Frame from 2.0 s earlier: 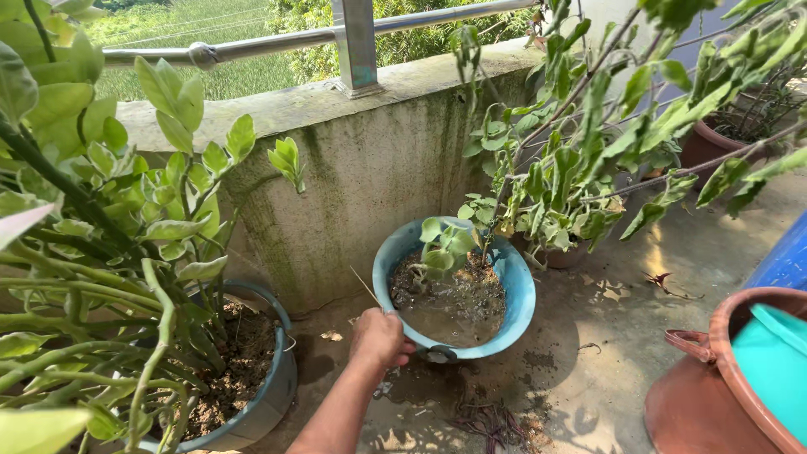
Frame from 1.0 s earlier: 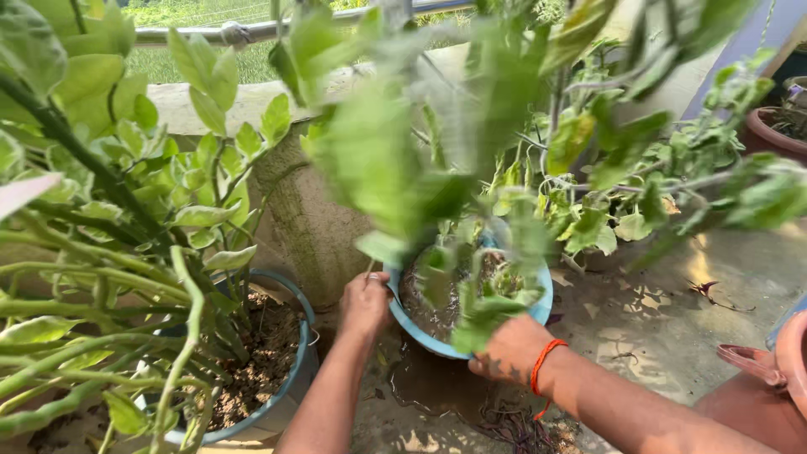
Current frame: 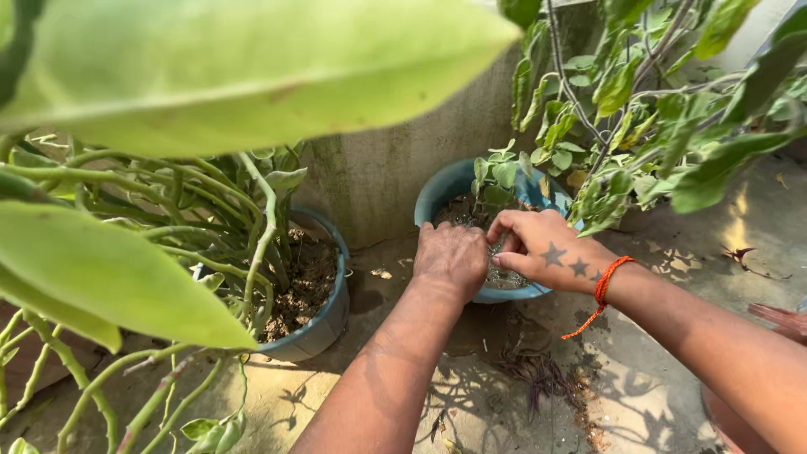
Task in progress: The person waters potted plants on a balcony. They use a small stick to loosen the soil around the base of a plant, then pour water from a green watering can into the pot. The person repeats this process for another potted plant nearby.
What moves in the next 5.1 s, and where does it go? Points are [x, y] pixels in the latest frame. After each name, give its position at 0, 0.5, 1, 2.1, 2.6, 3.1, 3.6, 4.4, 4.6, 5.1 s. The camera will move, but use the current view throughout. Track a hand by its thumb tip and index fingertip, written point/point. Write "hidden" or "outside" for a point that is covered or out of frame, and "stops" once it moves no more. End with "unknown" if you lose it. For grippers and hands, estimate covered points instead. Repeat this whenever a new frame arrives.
small thin stick: [493, 256] [505, 247] [570, 301] hidden hidden hidden [530, 238] [517, 237] [514, 237] [507, 236]
left hand: [476, 251]/[473, 251] [490, 255]/[492, 258] [543, 263]/[558, 231] [607, 107]/[710, 29] [645, 259]/[657, 249] [499, 311]/[439, 226] [499, 306]/[424, 212] [493, 313]/[422, 218] stops
right hand: [500, 260]/[497, 242] [518, 256]/[513, 241] [534, 260]/[534, 246] [522, 268]/[514, 263] [525, 261]/[522, 251] [510, 260]/[516, 254] [515, 258]/[525, 251] [505, 250]/[507, 225] [509, 243]/[506, 227] [506, 256]/[513, 240]

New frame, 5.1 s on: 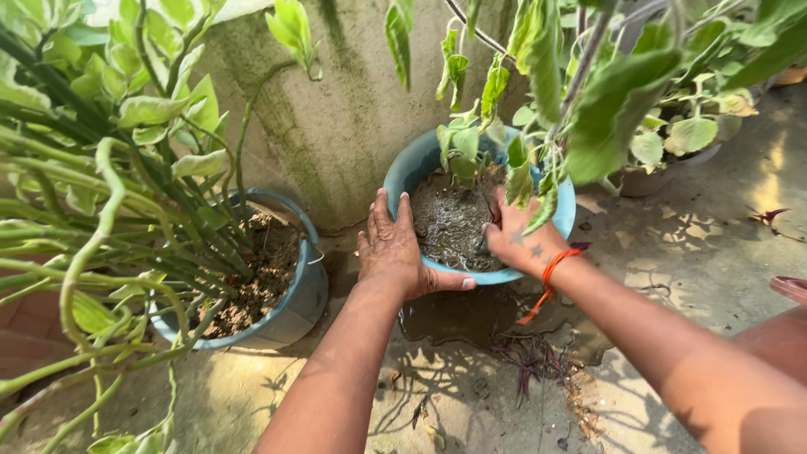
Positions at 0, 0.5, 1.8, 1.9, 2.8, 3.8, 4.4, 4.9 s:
small thin stick: [490, 208] [485, 192] [478, 211] [478, 212] hidden hidden [483, 227] hidden
right hand: [490, 230]/[498, 212] [486, 213]/[493, 201] [486, 211]/[495, 204] [479, 217]/[484, 207] [484, 216]/[492, 206] [477, 218]/[483, 209] stops

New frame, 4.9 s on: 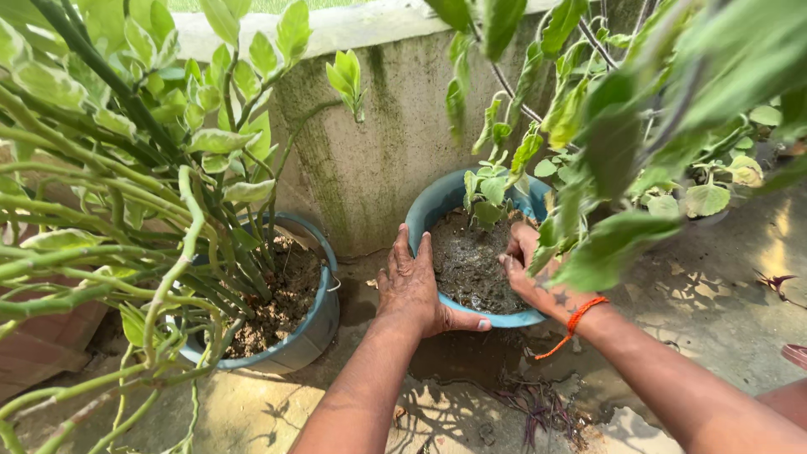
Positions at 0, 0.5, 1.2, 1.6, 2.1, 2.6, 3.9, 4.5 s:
small thin stick: hidden hidden [482, 328] [475, 293] [475, 298] [499, 298] hidden hidden
right hand: [501, 258]/[510, 260] [495, 268]/[506, 264] [496, 297]/[496, 286] [477, 292]/[484, 279] [488, 273]/[492, 268] [490, 274]/[493, 268] [490, 258]/[490, 260] [493, 263]/[498, 266]

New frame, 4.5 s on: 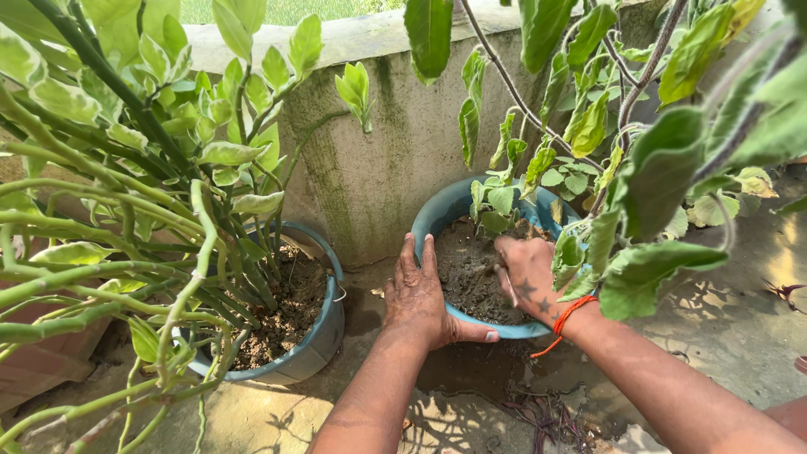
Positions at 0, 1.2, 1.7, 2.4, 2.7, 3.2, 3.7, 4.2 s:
small thin stick: hidden hidden hidden hidden hidden [680, 314] [595, 245] [543, 221]
light blue pot with wilted plant: [492, 259] [491, 260] [490, 260] [502, 260] [529, 257] stops
left hand: [492, 349]/[419, 234] [493, 349]/[421, 235] [491, 349]/[421, 236] [492, 339]/[440, 241] [592, 316]/[562, 278] [677, 316]/[678, 298] [584, 261]/[587, 242] [533, 273]/[538, 251]
right hand: [498, 268]/[503, 271] [526, 286]/[529, 287] [508, 285]/[519, 278] [596, 325]/[603, 318] [585, 291]/[583, 269] [620, 293]/[622, 275] outside outside

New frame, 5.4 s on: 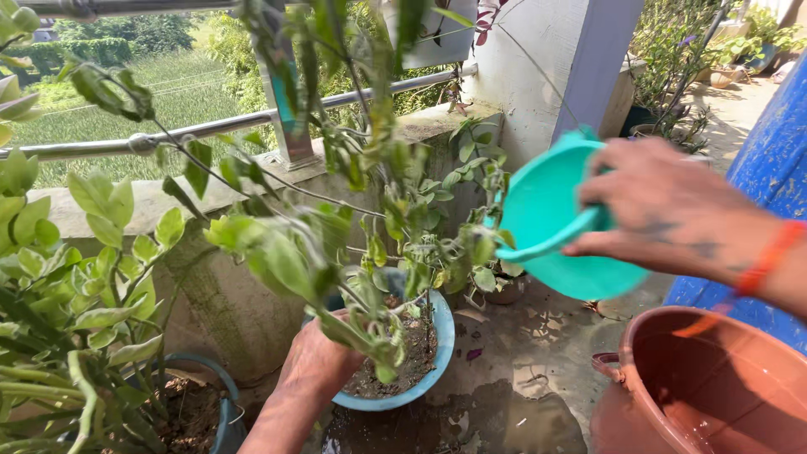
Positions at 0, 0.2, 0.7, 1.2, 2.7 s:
small thin stick: hidden hidden hidden [485, 325] [472, 287]
green plastic watering mug: [574, 221] [739, 300] [669, 412] [720, 353] [778, 330]
left hand: [358, 339]/[358, 332] [371, 367]/[368, 349] [392, 386]/[388, 373] [483, 338]/[481, 331] [473, 299]/[479, 305]
right hand: [584, 262]/[609, 230] [723, 333]/[740, 292] outside/[665, 453] [730, 387]/[732, 367] [739, 343]/[771, 322]

